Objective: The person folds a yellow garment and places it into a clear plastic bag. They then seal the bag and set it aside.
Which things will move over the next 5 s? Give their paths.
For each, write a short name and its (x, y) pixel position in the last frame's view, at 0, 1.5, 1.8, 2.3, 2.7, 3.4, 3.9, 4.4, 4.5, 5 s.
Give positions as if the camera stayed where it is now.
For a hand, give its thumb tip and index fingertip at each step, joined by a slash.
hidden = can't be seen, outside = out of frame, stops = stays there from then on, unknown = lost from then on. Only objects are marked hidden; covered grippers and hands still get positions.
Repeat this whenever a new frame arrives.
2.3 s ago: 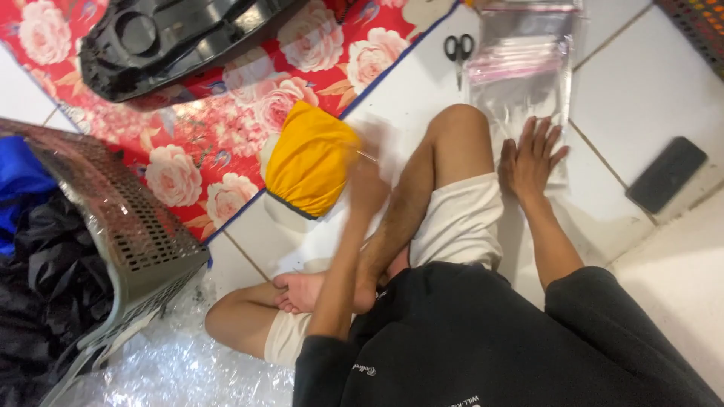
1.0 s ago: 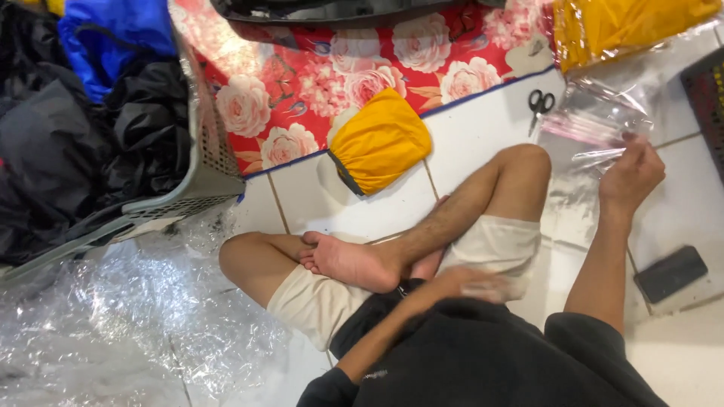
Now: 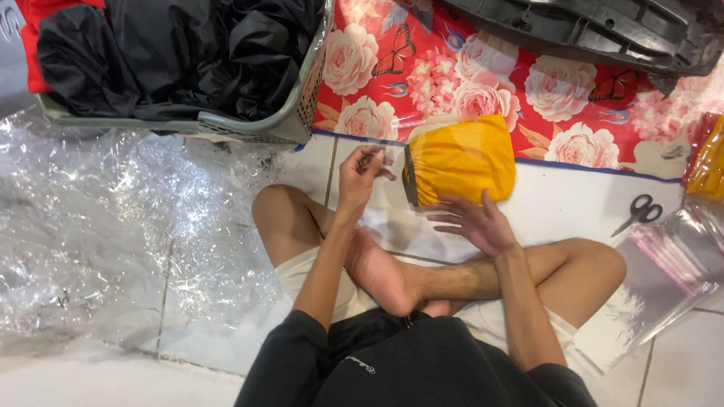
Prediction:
yellow garment with dark trim: (460, 162) (475, 162) (474, 162) (469, 163) (468, 164) (543, 87) (492, 138) (496, 140) (487, 143) (489, 137)
clear plastic bag: (424, 164) (432, 142) (394, 162) (383, 154) (390, 160) (489, 223) stops
left hand: (381, 153)/(382, 148) (433, 152)/(447, 137) (401, 168)/(412, 163) (422, 182)/(421, 142) (421, 173)/(421, 146) (511, 153)/(492, 123) (488, 150)/(489, 161) (510, 157)/(499, 170) (498, 164)/(491, 170) (473, 174)/(472, 168)
right hand: (487, 189)/(439, 197) (494, 171)/(513, 154) (513, 164)/(540, 142) (519, 163)/(543, 143) (511, 167)/(518, 167) (540, 151)/(529, 145) (514, 161)/(511, 146) (538, 148)/(546, 143) (522, 150)/(529, 148) (518, 154)/(517, 144)

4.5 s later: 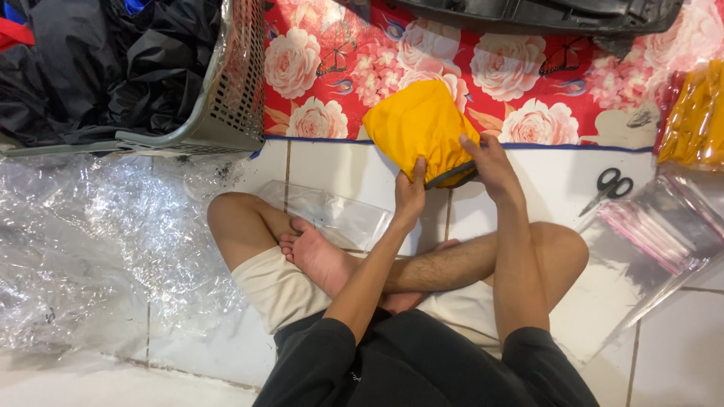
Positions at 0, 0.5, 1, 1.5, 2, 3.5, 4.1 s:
yellow garment with dark trim: (422, 132) (424, 126) (428, 132) (430, 139) (434, 134) (457, 115) (462, 116)
clear plastic bag: (335, 216) (335, 216) (335, 216) (335, 216) (335, 216) (314, 220) (325, 212)
left hand: (424, 153)/(428, 159) (412, 165)/(417, 159) (409, 165)/(415, 167) (407, 169)/(416, 168) (401, 172)/(411, 173) (314, 221)/(311, 213) (314, 198)/(317, 197)
right hand: (459, 135)/(476, 133) (452, 139)/(456, 129) (458, 134)/(454, 133) (435, 159)/(435, 145) (426, 179)/(427, 150) (437, 166)/(445, 131) (442, 164)/(448, 138)

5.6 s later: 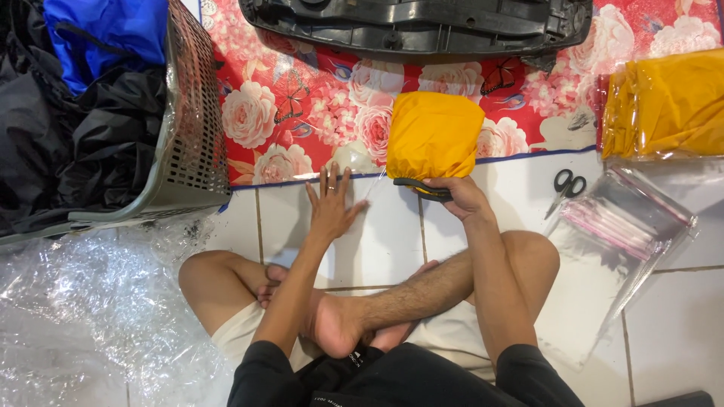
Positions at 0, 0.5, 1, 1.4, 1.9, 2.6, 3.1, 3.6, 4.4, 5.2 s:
yellow garment with dark trim: (434, 140) (435, 142) (434, 139) (434, 138) (461, 131) (444, 133) (449, 133) stops
clear plastic bag: (337, 187) (338, 186) (336, 187) (338, 187) (331, 190) (336, 187) (329, 181) (359, 195) (356, 178) (348, 176)
left hand: (366, 200)/(350, 170) (372, 206)/(353, 169) (364, 199)/(348, 170) (367, 202)/(348, 169) (359, 197)/(349, 171) (356, 193)/(353, 180) (346, 184)/(348, 179) (368, 200)/(368, 198) (294, 172)/(296, 170) (279, 157)/(274, 151)
right hand: (417, 184)/(424, 156) (416, 185)/(425, 156) (417, 183)/(424, 154) (417, 181)/(425, 153) (438, 174)/(444, 144) (424, 179)/(430, 149) (429, 181)/(441, 157) (388, 202)/(381, 172) (414, 172)/(409, 167) (407, 176)/(409, 177)

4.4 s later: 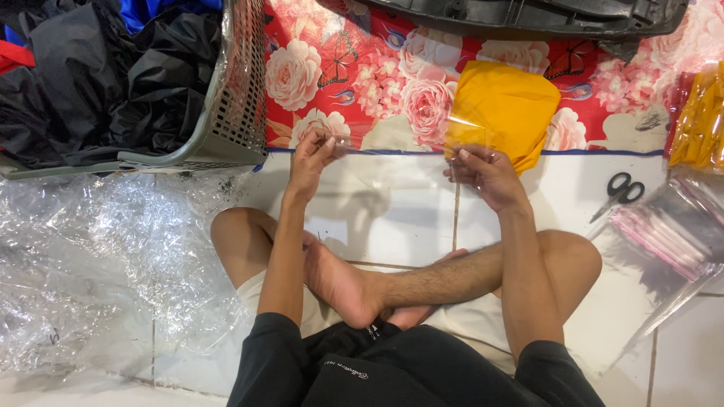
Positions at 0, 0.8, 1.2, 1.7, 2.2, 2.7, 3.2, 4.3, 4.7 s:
clear plastic bag: (396, 153) (386, 150) (381, 173) (379, 178) (383, 174) (390, 157) (402, 147) (421, 119) (441, 146)
left hand: (333, 138)/(335, 136) (318, 121)/(313, 115) (426, 190)/(409, 149) (404, 180)/(378, 148) (341, 166)/(335, 171) (428, 166)/(407, 140) (397, 161)/(389, 157) (442, 179)/(471, 165) (461, 223)/(488, 205)
right hand: (458, 154)/(453, 148) (448, 157)/(450, 158) (427, 167)/(434, 163) (422, 172)/(430, 166) (419, 177)/(423, 167) (421, 164)/(429, 159) (441, 158)/(441, 156) (435, 168)/(445, 142) (450, 142)/(451, 126)

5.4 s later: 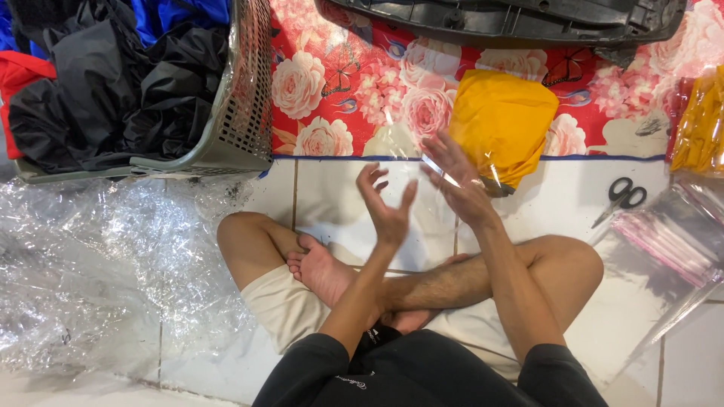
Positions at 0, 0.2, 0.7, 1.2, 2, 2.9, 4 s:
clear plastic bag: (428, 164) (429, 182) (435, 191) (430, 201) (414, 192) (413, 191) (397, 180)
left hand: (416, 183)/(376, 164) (415, 183)/(402, 155) (424, 199)/(414, 167) (398, 182)/(409, 158) (351, 155)/(388, 141) (381, 153)/(389, 152) (354, 173)/(367, 146)
right hand: (429, 178)/(441, 131) (427, 229)/(428, 141) (431, 189)/(444, 130) (405, 198)/(402, 162) (413, 184)/(429, 139) (406, 189)/(391, 180) (415, 190)/(403, 159)

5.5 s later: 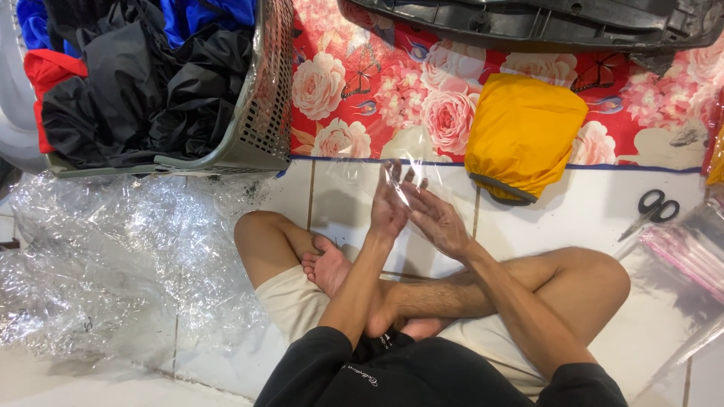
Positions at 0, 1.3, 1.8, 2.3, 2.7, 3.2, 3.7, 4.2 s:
yellow garment with dark trim: (524, 137) (524, 137) (524, 137) (524, 137) (524, 137) (524, 137) (518, 137) (512, 126)
clear plastic bag: (390, 167) (412, 182) (415, 178) (402, 142) (405, 152) (408, 151) (409, 154) (404, 149)
left hand: (386, 171)/(389, 164) (378, 168)/(389, 152) (369, 170)/(387, 150) (340, 133)/(359, 129) (432, 202)/(414, 164) (403, 181)/(415, 192) (405, 182)/(417, 190) (390, 178)/(408, 181)
right hand: (413, 215)/(408, 183) (414, 198)/(412, 177) (435, 203)/(441, 208) (449, 182)/(445, 163) (438, 190)/(436, 156) (430, 195)/(433, 168) (507, 151)/(559, 154) (532, 164)/(539, 135)

